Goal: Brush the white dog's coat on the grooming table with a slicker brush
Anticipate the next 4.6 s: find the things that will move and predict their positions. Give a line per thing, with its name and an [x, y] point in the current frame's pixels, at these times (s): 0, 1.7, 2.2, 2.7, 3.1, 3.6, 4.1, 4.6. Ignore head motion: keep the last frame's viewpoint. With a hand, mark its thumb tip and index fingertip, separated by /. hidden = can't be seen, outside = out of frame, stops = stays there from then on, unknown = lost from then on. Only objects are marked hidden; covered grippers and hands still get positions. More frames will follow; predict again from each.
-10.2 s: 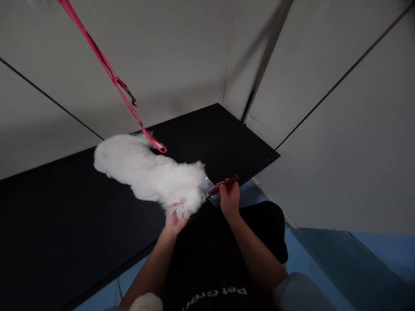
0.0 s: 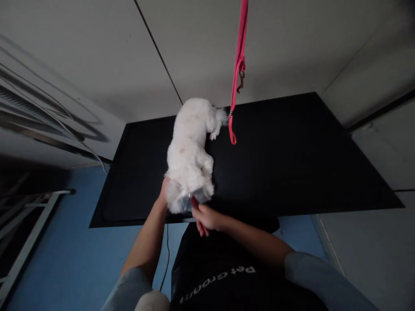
slicker brush with red handle: [193, 201] [201, 219] [205, 191] [225, 203] [241, 214] [206, 172] [189, 192] [204, 161]
white dog: hidden [191, 161] [189, 166] [188, 164] [187, 161] [175, 166] [173, 174] [176, 171]
right hand: [194, 217]/[194, 221] [206, 228]/[209, 233] [212, 213]/[212, 218] unknown

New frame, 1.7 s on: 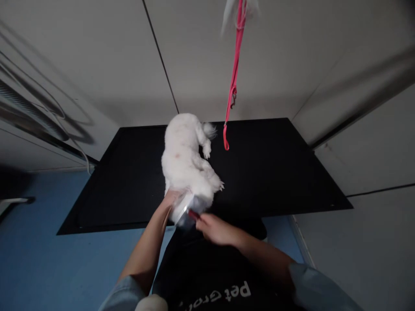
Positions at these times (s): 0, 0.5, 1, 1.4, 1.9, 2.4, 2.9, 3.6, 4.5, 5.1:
slicker brush with red handle: [193, 214] [198, 188] [215, 200] [229, 209] [200, 171] [182, 189] [198, 163] hidden hidden [186, 162]
white dog: [185, 162] [183, 168] [183, 165] [183, 162] [172, 164] [169, 172] [171, 170] [169, 166] [169, 170] [173, 170]
left hand: [190, 189]/[188, 187] [188, 192]/[187, 197] unknown
right hand: [197, 222]/[199, 228] [203, 208]/[203, 213] unknown

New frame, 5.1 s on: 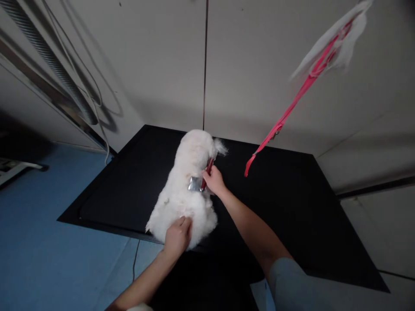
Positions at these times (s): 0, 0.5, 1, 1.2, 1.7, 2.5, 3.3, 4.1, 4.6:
slicker brush with red handle: [203, 181] [198, 192] [194, 201] [193, 193] [205, 183] [210, 183] [196, 173] [194, 178] [196, 191]
left hand: [189, 221]/[191, 223] [188, 227]/[191, 219] [184, 230]/[189, 222] [182, 230]/[188, 224] [183, 231]/[189, 223] [179, 227]/[178, 215] [189, 223]/[192, 217] [192, 224]/[195, 219] [199, 224]/[202, 220]
right hand: [196, 178]/[199, 177] [190, 188]/[196, 186] [192, 185]/[197, 183] [193, 179]/[198, 177] [198, 184]/[202, 181] [211, 176]/[214, 175] [190, 179]/[193, 177] [189, 180]/[193, 177] [193, 184]/[196, 181]

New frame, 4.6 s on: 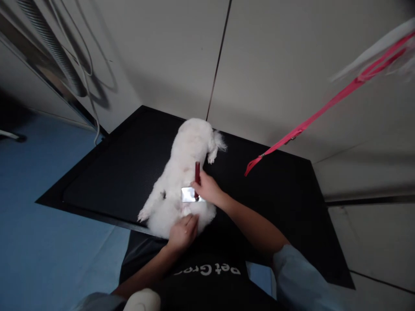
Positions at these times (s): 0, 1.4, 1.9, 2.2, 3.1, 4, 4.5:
slicker brush with red handle: [196, 188] [195, 189] [191, 178] [190, 193] [192, 188] [197, 178] [192, 208]
left hand: [195, 222]/[199, 217] [185, 209]/[187, 205] [185, 217]/[190, 212] [182, 220]/[188, 216] [177, 224]/[187, 212] [180, 222]/[187, 214] [183, 228]/[187, 222]
right hand: [194, 181]/[197, 178] [202, 173]/[205, 170] [189, 177]/[193, 173] [189, 181]/[193, 176] [190, 177]/[195, 173] [192, 175]/[197, 172] [196, 185]/[199, 181]

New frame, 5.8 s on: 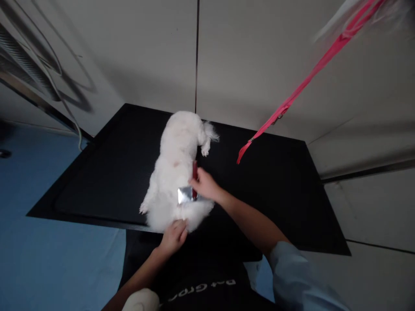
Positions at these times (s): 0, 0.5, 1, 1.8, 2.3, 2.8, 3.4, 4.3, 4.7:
slicker brush with red handle: [193, 189] [194, 172] [199, 178] [195, 200] [216, 173] [196, 198] [189, 198] [203, 199] [213, 192]
white dog: [178, 168] [178, 169] [178, 170] [176, 171] [179, 173] [174, 174] [174, 175] [175, 177] [178, 176]
left hand: [184, 227]/[190, 222] [187, 227]/[192, 221] [188, 227]/[193, 221] [180, 213]/[175, 207] [184, 224]/[186, 224] [176, 236]/[177, 233] [187, 226]/[190, 225] [181, 205]/[183, 199] [173, 205]/[170, 211]
right hand: [193, 176]/[196, 173] [189, 171]/[192, 168] [196, 172]/[199, 171] [200, 180]/[203, 177] [210, 170]/[212, 169] [197, 184]/[200, 183] [188, 184]/[192, 183] [204, 192]/[205, 189] [211, 189]/[213, 184]

